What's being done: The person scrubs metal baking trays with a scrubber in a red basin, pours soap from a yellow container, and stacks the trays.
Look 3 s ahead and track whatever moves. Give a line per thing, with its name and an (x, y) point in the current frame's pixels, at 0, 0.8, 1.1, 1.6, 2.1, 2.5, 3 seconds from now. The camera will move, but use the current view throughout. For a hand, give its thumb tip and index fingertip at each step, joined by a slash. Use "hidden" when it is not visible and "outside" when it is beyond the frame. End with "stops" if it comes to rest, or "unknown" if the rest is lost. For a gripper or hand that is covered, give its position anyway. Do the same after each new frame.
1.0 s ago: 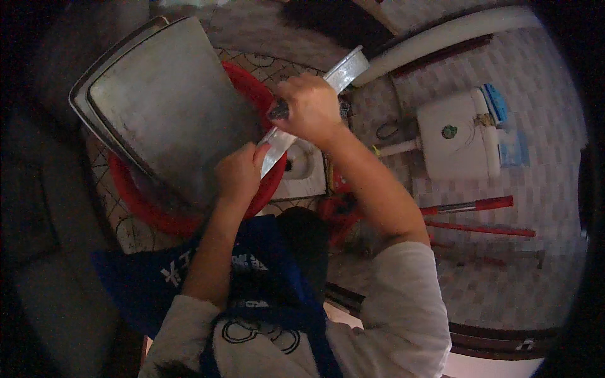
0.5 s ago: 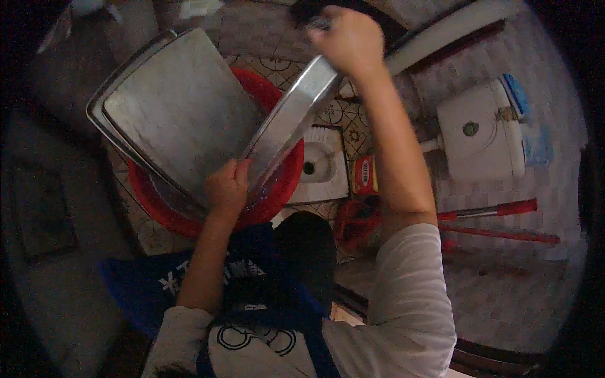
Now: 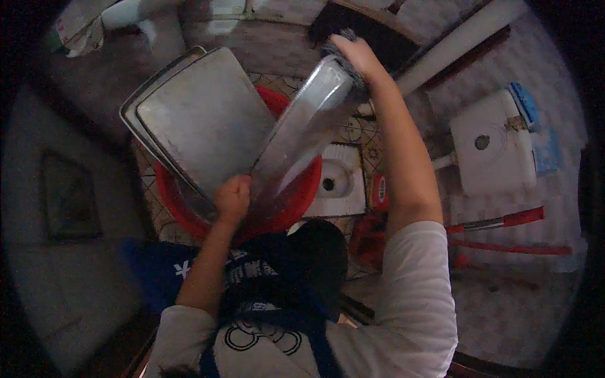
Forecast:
metal baking tray: (298, 137) (240, 133) (266, 125) (241, 128) (224, 122) (224, 128) (219, 143)
steel wool scrubber: (344, 53) (177, 52) (337, 21) (283, 18) (270, 18) (304, 52) (291, 163)
left hand: (246, 179)/(246, 180) (156, 120)/(177, 133) (178, 121)/(193, 144) (150, 138)/(179, 133) (143, 138)/(166, 129) (128, 149)/(149, 140) (133, 139)/(150, 140)
right hand: (330, 39)/(338, 51) (164, 65)/(185, 39) (310, 16)/(326, 20) (252, 12)/(275, 12) (245, 19)/(268, 18) (298, 18)/(288, 29) (286, 159)/(298, 151)

